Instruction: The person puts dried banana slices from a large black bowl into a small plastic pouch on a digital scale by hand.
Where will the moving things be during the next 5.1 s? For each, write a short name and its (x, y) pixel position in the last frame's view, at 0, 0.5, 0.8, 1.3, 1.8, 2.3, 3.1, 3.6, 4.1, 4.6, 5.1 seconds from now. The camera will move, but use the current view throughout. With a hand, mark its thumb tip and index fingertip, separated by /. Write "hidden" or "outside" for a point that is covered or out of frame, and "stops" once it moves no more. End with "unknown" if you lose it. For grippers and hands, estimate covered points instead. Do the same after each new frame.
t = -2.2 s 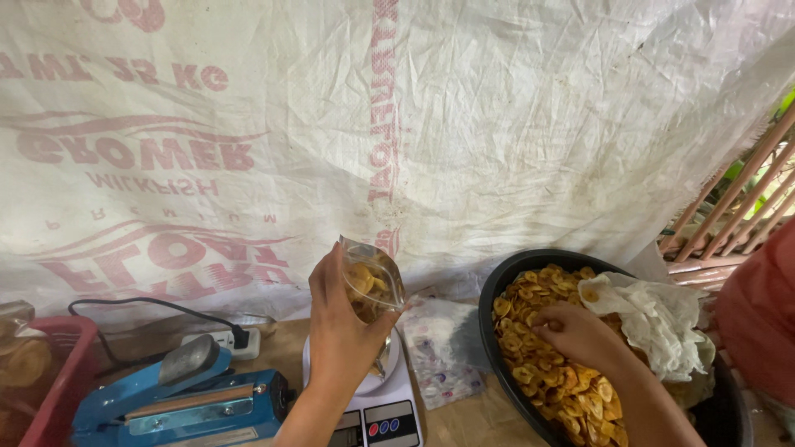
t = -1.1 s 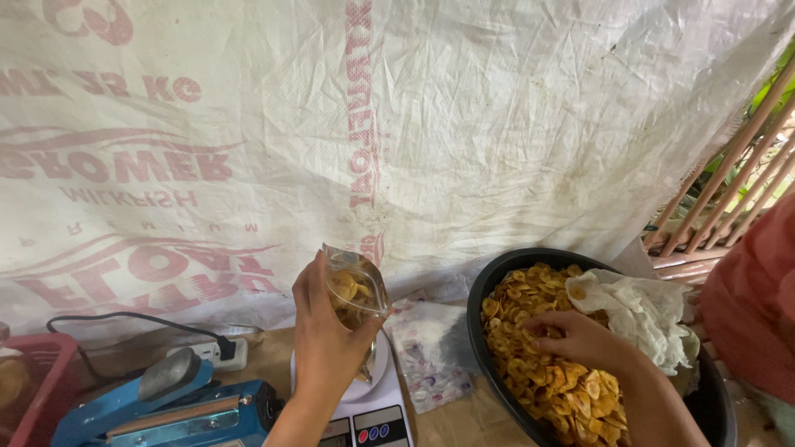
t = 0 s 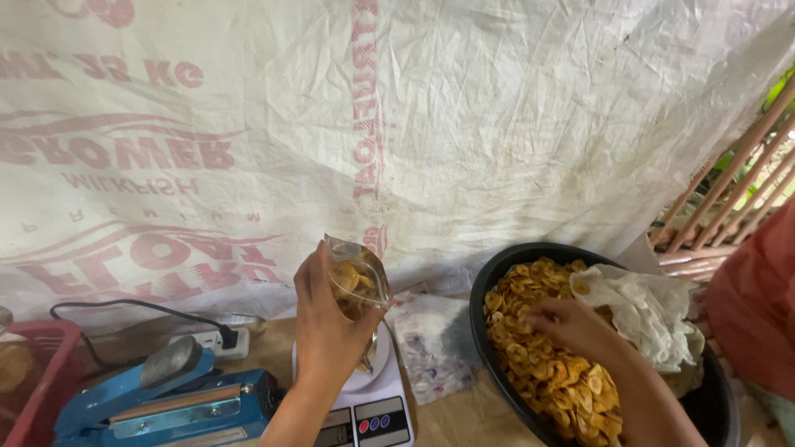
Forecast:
clear plastic pouch of banana chips: (355, 293) (355, 292) (357, 293) (366, 297) (370, 291) (369, 274) (397, 233) (394, 239) (418, 245) (417, 236) (362, 305)
left hand: (389, 306)/(319, 241) (389, 306)/(317, 241) (391, 305)/(320, 241) (390, 316)/(330, 248) (391, 318)/(326, 253) (352, 291)/(293, 254) (346, 291)/(359, 281) (357, 313)/(365, 295) (374, 304)/(392, 291) (371, 301)/(346, 285) (369, 323)/(344, 257)
right hand: (528, 324)/(529, 322) (533, 309)/(537, 308) (540, 331)/(529, 315) (495, 291)/(497, 293) (358, 269)/(363, 241) (397, 246)/(400, 243) (434, 205)/(435, 188) (421, 195)/(414, 190) (433, 181)/(437, 174) (436, 203)/(436, 197) (381, 281)/(375, 270)

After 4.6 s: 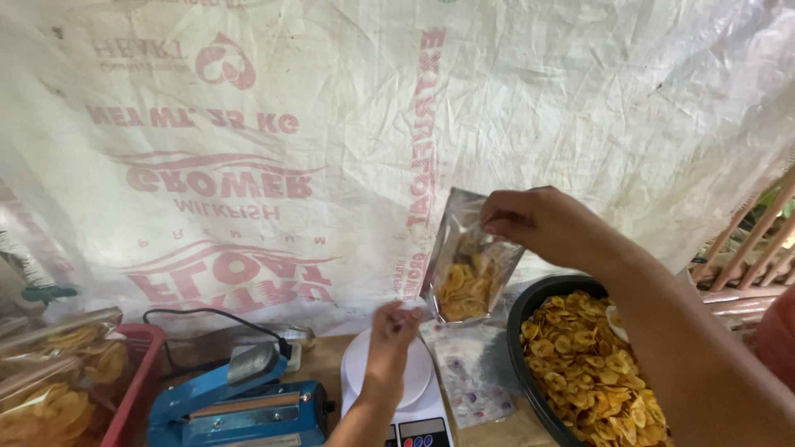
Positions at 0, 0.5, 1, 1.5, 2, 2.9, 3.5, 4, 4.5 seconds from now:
clear plastic pouch of banana chips: (471, 261) (418, 321) (416, 321) (415, 326) (412, 326) (412, 324) (412, 324) (415, 327) (411, 331)
dried banana slice: hidden hidden hidden hidden hidden hidden (564, 350) (441, 272) hidden
left hand: (421, 322)/(397, 305) (422, 338)/(401, 278) (420, 349)/(400, 311) (417, 346)/(399, 325) (417, 345)/(400, 322) (414, 341)/(398, 318) (413, 341)/(401, 317) (417, 346)/(406, 313) (418, 347)/(407, 311)
right hand: (489, 233)/(489, 228) (439, 298)/(433, 288) (546, 361)/(536, 339) (555, 357)/(547, 339) (566, 362)/(555, 343) (574, 354)/(559, 342) (572, 347)/(565, 344) (454, 271)/(440, 266) (426, 281)/(410, 277)

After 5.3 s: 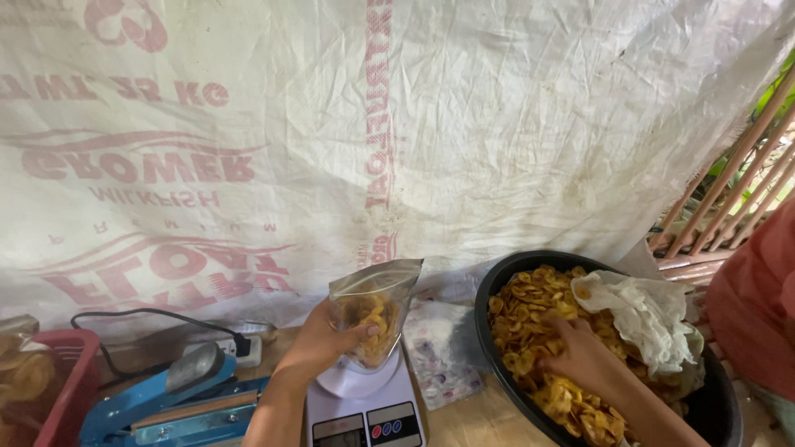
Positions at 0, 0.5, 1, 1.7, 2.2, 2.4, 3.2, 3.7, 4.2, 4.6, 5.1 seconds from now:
left hand: (374, 327)/(365, 303) (372, 323)/(350, 310) (371, 321)/(351, 310) (373, 328)/(361, 293) (369, 327)/(355, 292) (372, 327)/(355, 296) (370, 323)/(350, 311) (371, 323)/(351, 310) (371, 323)/(351, 309) (370, 324)/(346, 317) (368, 322)/(342, 314)
right hand: (541, 361)/(548, 316) (569, 309)/(560, 302) (578, 329)/(577, 330) (385, 251)/(377, 243) (470, 273)/(462, 256) (523, 369)/(501, 324) (556, 384)/(548, 369) (556, 334)/(553, 334) (558, 371)/(543, 362) (562, 370)/(556, 365) (532, 363)/(522, 349)

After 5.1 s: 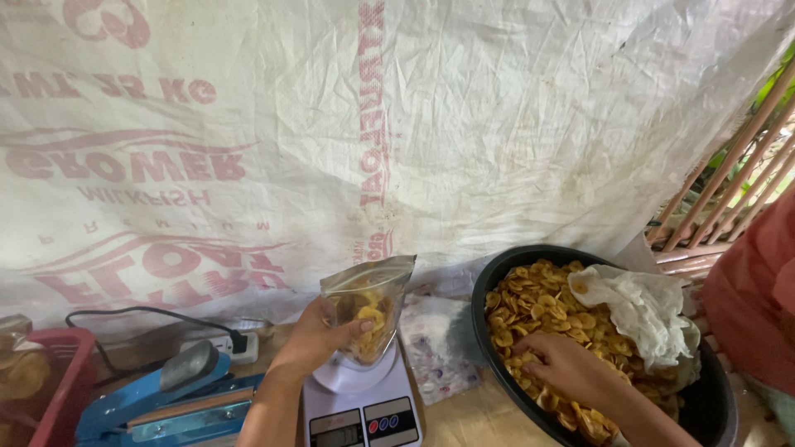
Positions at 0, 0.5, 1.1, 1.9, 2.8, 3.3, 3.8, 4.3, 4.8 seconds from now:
clear plastic pouch of banana chips: (365, 310) (366, 312) (367, 316) (368, 322) (362, 334) (356, 346) (353, 336) (353, 337) (374, 349)
dried banana slice: hidden hidden (392, 250) (361, 269) hidden hidden hidden hidden hidden
left hand: (366, 325)/(339, 318) (367, 324)/(346, 312) (368, 330)/(362, 298) (374, 335)/(362, 296) (370, 366)/(370, 279) (359, 340)/(376, 271) (358, 347)/(364, 268) (363, 346)/(365, 266) (389, 376)/(393, 288)
right hand: (530, 366)/(520, 351) (542, 333)/(545, 333) (389, 258)/(390, 253) (362, 269)/(357, 263) (388, 330)/(384, 268) (418, 331)/(384, 276) (532, 386)/(508, 342) (517, 349)/(511, 328) (462, 296)/(449, 286)

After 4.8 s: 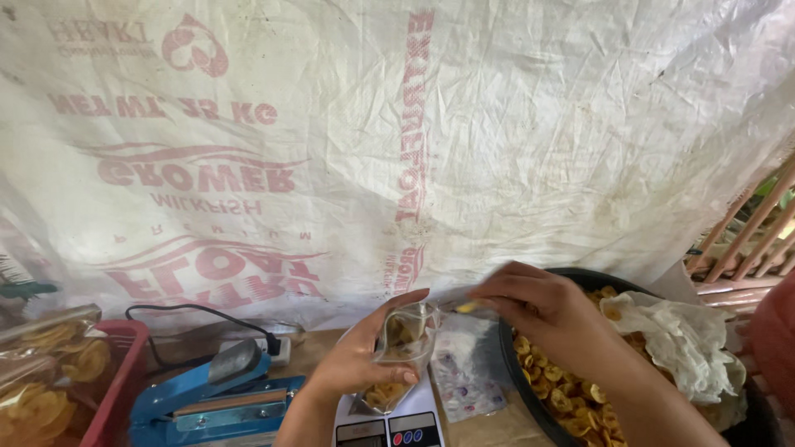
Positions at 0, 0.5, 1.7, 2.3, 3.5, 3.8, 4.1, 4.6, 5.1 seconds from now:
clear plastic pouch of banana chips: (400, 354) (378, 343) (377, 342) (393, 356) (377, 345) (379, 346) (383, 344) (386, 350) (402, 358)
left hand: (414, 382)/(420, 297) (391, 364)/(396, 280) (392, 364)/(396, 279) (404, 381)/(415, 293) (387, 365)/(397, 282) (390, 365)/(400, 281) (390, 365)/(400, 281) (394, 368)/(406, 283) (414, 383)/(428, 296)
right hand: (489, 308)/(476, 298) (526, 308)/(522, 298) (557, 365)/(560, 356) (498, 312)/(504, 309) (582, 392)/(562, 377) (556, 355)/(557, 347) (558, 350)/(565, 350) (557, 369)/(544, 351) (467, 304)/(468, 296)

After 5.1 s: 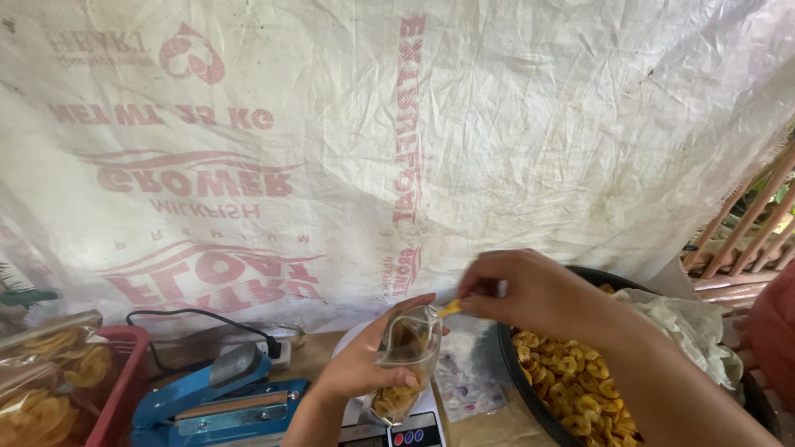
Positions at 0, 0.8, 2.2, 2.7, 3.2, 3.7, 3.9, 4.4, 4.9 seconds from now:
clear plastic pouch of banana chips: (404, 361) (389, 354) (395, 361) (395, 360) (416, 369) (388, 351) stops
left hand: (415, 385)/(429, 299) (388, 366)/(407, 289) (399, 378)/(420, 297) (395, 372)/(416, 296) (417, 388)/(442, 310) (388, 365)/(409, 287) (380, 358)/(399, 284) stops
right hand: (468, 307)/(469, 299) (546, 376)/(546, 368) (455, 314)/(451, 303) (574, 399)/(567, 391) (501, 310)/(489, 295) (527, 364)/(516, 353) (559, 410)/(536, 379) (568, 381)/(557, 363) (578, 349)/(570, 329)

